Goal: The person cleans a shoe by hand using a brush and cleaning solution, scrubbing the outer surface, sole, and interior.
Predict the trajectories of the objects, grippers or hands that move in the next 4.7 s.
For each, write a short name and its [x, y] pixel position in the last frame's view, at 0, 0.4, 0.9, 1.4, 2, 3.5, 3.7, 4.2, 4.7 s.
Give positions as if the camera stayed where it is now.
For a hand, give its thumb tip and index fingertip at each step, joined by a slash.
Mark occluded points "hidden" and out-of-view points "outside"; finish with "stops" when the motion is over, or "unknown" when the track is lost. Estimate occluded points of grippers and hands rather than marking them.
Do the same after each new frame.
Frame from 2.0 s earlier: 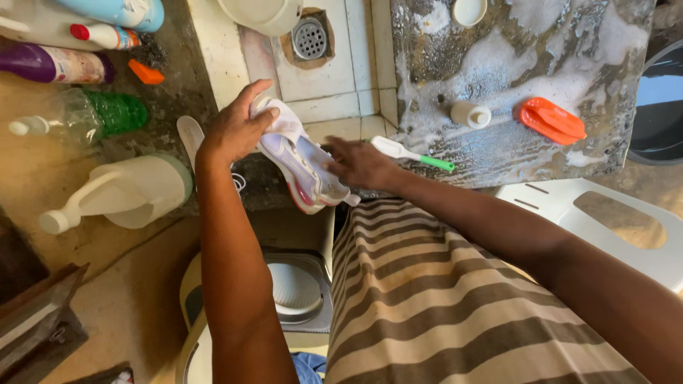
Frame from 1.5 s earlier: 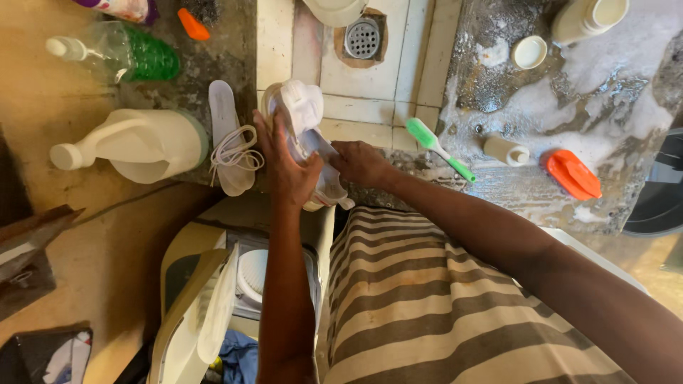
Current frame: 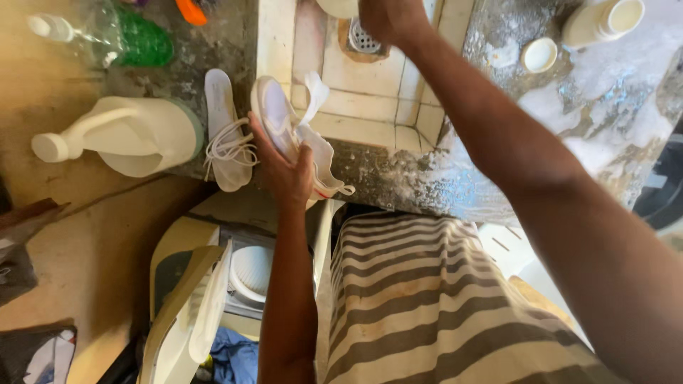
white and lavender sneaker: [297, 139] [309, 137] [320, 133] [327, 132] [332, 137] [326, 138] [324, 140] [333, 146] [333, 142]
green and white scrub brush: hidden [356, 165] [349, 172] [342, 179] hidden hidden hidden [318, 165] [332, 159]
left hand: [309, 145]/[252, 112] [317, 150]/[261, 109] [325, 148]/[282, 102] [330, 147]/[293, 96] [332, 151]/[291, 95] [323, 156]/[296, 92] [323, 155]/[301, 95] [332, 156]/[314, 96] [327, 156]/[317, 95]
right hand: [372, 16]/[374, 13] [378, 182]/[355, 159] [359, 178]/[344, 156] [362, 184]/[339, 167] [353, 179]/[334, 169] [329, 181]/[315, 181] [326, 157]/[315, 157] [329, 177]/[320, 177] [344, 191]/[329, 185]

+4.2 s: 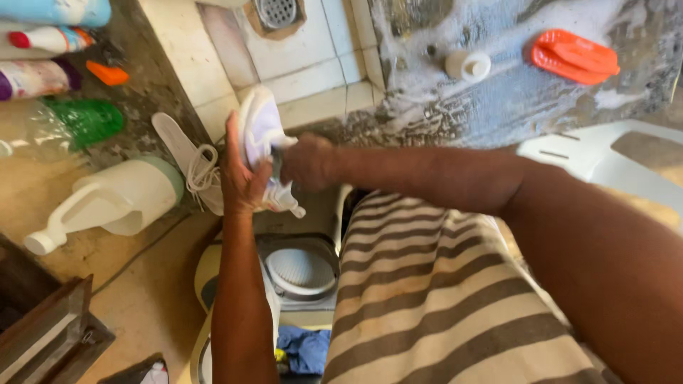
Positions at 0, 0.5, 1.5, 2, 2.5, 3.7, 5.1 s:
green and white scrub brush: [277, 165] [282, 156] [286, 186] [287, 200] hidden hidden [203, 94]
left hand: [268, 157]/[226, 110] [265, 158]/[229, 108] [266, 158]/[227, 111] [268, 158]/[230, 109] [270, 158]/[229, 111] [278, 157]/[232, 108] [283, 143]/[216, 140]
right hand: [296, 171]/[289, 174] [308, 180]/[296, 179] [313, 182]/[299, 178] [317, 197]/[305, 185] [324, 186]/[296, 175] [329, 184]/[303, 173] [257, 136]/[201, 75]

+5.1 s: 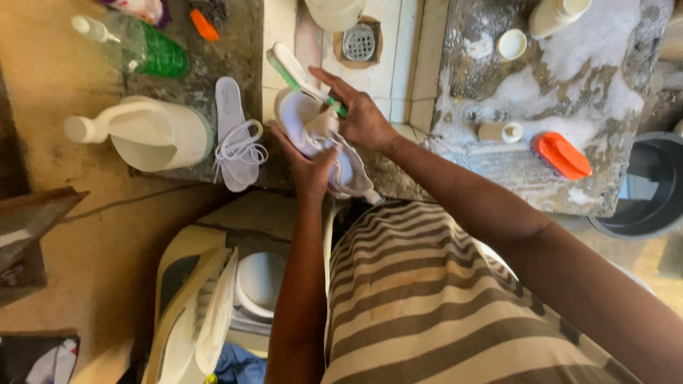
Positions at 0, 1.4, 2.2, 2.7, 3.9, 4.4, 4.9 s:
white and lavender sneaker: [323, 144] [296, 142] [301, 160] [318, 174] [317, 173] [315, 172] [313, 178]
green and white scrub brush: [305, 83] [337, 94] outside [387, 169] hidden [324, 174] [325, 160]
left hand: [335, 150]/[274, 127] [283, 186]/[245, 170] [305, 207]/[269, 170] [332, 201]/[302, 169] [320, 198]/[296, 163] [315, 197]/[296, 164] [321, 201]/[298, 165]
right hand: [324, 134]/[315, 70] [355, 129]/[345, 87] [361, 10]/outside [402, 188]/[386, 166] [338, 201]/[327, 171] [329, 204]/[328, 170] [335, 189]/[325, 161]

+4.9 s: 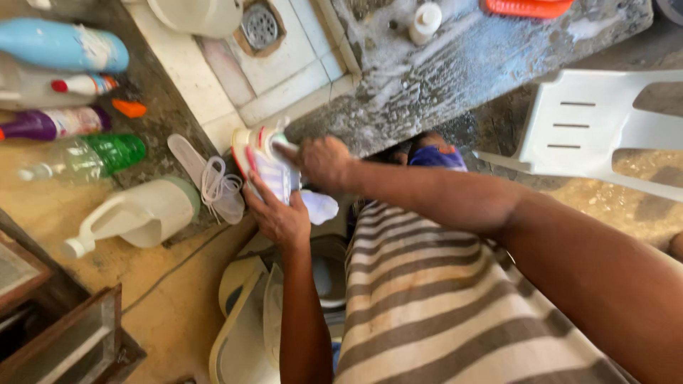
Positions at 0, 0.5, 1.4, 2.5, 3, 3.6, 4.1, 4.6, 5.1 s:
white and lavender sneaker: [272, 171] [278, 165] [284, 155] [286, 158] [287, 159] [275, 154] [292, 170] [270, 160] [238, 153]
green and white scrub brush: [284, 146] [310, 180] hidden [309, 138] [315, 139] [332, 161] [277, 124] [283, 107] [289, 124]
left hand: [295, 186]/[248, 168] [301, 188]/[255, 166] [303, 184]/[263, 162] [304, 185]/[263, 164] [307, 186]/[265, 164] [297, 184]/[252, 162] [282, 192]/[265, 158] [248, 193]/[209, 167] [239, 169]/[206, 146]
right hand: [307, 167]/[286, 146] [338, 191]/[307, 175] [338, 171]/[304, 163] [345, 159]/[319, 146] [346, 151]/[321, 141] [366, 173]/[336, 155] [314, 142]/[288, 105] [308, 126]/[309, 110] [260, 12]/outside

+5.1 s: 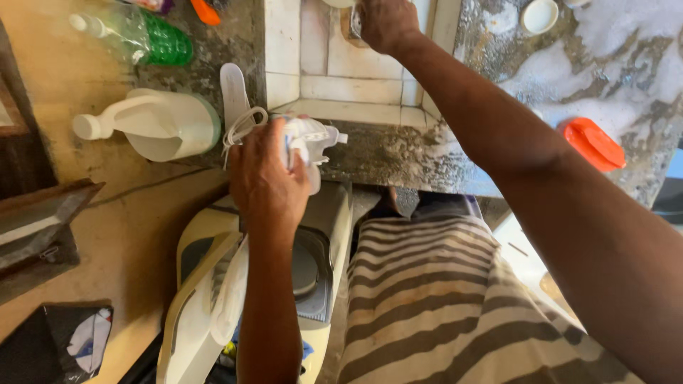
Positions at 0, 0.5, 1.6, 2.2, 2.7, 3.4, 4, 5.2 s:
white and lavender sneaker: [305, 144] [316, 141] [315, 125] [323, 126] [311, 141] [275, 156] [316, 162] [344, 143]
green and white scrub brush: [337, 128] [337, 148] [347, 147] [339, 140] [358, 149] [321, 148] [411, 123] [359, 86]
left hand: [296, 158]/[280, 123] [308, 150]/[299, 109] [309, 132]/[303, 91] [318, 115]/[315, 75] [299, 145]/[296, 106] [266, 182]/[256, 156] [275, 186]/[268, 171] [340, 151]/[340, 144]
right hand: [359, 11]/outside [366, 173]/[341, 146] [378, 180]/[348, 147] [353, 161]/[333, 129] [378, 166]/[357, 145] [345, 174]/[320, 150] [420, 150]/[414, 128] [373, 116]/[370, 80]

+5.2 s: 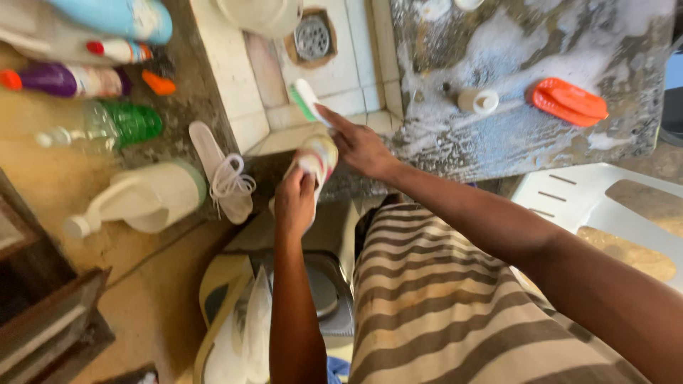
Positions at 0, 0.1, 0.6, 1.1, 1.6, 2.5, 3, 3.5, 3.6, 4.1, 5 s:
white and lavender sneaker: [316, 165] [309, 175] [317, 184] [330, 193] [343, 185] [319, 174] [314, 170] [316, 174] [315, 173] [340, 191] [431, 168]
green and white scrub brush: [315, 110] [341, 106] [400, 141] [372, 166] [343, 185] [407, 145] [354, 200] [389, 204] [410, 183] [433, 135] [497, 181]
small white squeeze bottle: [477, 101] [477, 101] [477, 101] [477, 101] [477, 101] [477, 101] [477, 101] [477, 101] [477, 101] [477, 101] [538, 79]
left hand: [313, 174]/[313, 167] [303, 190]/[307, 181] [287, 184]/[300, 186] [299, 174]/[324, 183] [293, 176]/[332, 167] [356, 197]/[339, 191] [363, 208]/[352, 198] [361, 209]/[350, 199] [356, 211]/[342, 198] [346, 216]/[341, 193] [419, 214]/[420, 188]
right hand: [336, 135]/[325, 101] [353, 135]/[344, 106] [412, 137]/[403, 147] [360, 173]/[389, 151] [358, 170]/[382, 158] [418, 172]/[411, 160] [383, 220]/[360, 193] [409, 222]/[388, 197] [429, 209]/[416, 179] [444, 157]/[449, 139] [529, 102]/[544, 49]

